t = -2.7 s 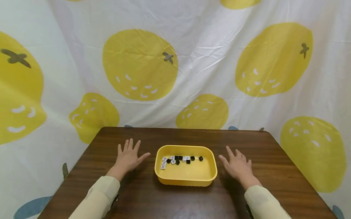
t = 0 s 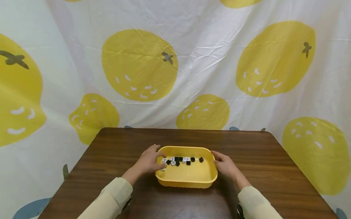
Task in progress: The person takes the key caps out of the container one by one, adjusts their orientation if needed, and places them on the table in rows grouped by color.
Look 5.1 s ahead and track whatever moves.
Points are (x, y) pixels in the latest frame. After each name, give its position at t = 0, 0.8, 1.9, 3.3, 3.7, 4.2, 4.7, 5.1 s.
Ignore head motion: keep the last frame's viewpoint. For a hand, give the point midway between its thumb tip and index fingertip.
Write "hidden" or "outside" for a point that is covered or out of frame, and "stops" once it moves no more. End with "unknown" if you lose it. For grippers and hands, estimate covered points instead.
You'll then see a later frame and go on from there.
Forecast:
white key cap: (163, 169) hidden (164, 169) (157, 146) (151, 149) (148, 151) (145, 150) (145, 153)
left hand: (168, 158) (166, 164) (165, 167) (161, 146) (155, 147) (152, 149) stops

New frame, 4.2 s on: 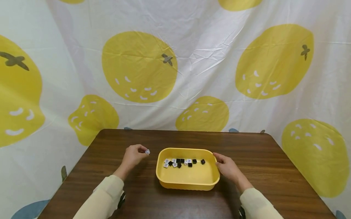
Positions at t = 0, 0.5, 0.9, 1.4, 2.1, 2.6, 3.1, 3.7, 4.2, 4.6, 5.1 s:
white key cap: (148, 152) (144, 152) (144, 154) (147, 162) stops
left hand: (151, 150) (148, 150) (149, 150) (151, 158) (150, 160) (151, 159) (151, 160) (151, 159) (155, 152) (169, 146) (185, 153)

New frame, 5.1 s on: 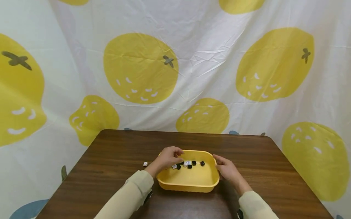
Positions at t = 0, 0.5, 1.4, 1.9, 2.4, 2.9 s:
white key cap: (185, 163) (185, 163) (186, 163) (186, 162) (177, 151) (145, 149)
left hand: (185, 155) (188, 160) (187, 162) (187, 161) (181, 148) (150, 147)

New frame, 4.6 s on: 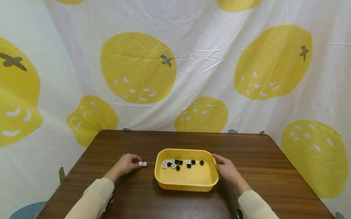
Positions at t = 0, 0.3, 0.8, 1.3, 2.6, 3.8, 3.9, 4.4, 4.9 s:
white key cap: (188, 162) (188, 162) (188, 162) (188, 162) (188, 162) (190, 162) (190, 161) (186, 160) (180, 155)
left hand: (145, 161) (145, 161) (145, 159) (156, 147) (190, 158) (191, 160) (191, 160) (187, 157) (183, 153)

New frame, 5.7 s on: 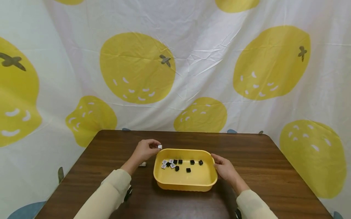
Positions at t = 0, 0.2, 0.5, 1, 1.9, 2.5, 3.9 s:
white key cap: (160, 147) (151, 147) (140, 151) (132, 159) (136, 163) stops
left hand: (163, 146) (155, 146) (144, 149) (137, 157) (139, 161) (140, 161) (177, 155)

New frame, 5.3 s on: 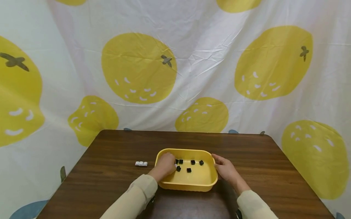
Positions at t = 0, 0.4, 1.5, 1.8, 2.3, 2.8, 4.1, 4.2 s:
white key cap: hidden (176, 160) (177, 158) (173, 157) (158, 148) (136, 150) (133, 163) (133, 163)
left hand: (176, 163) (179, 160) (181, 155) (177, 152) (162, 146) (141, 148) (138, 160) (138, 160)

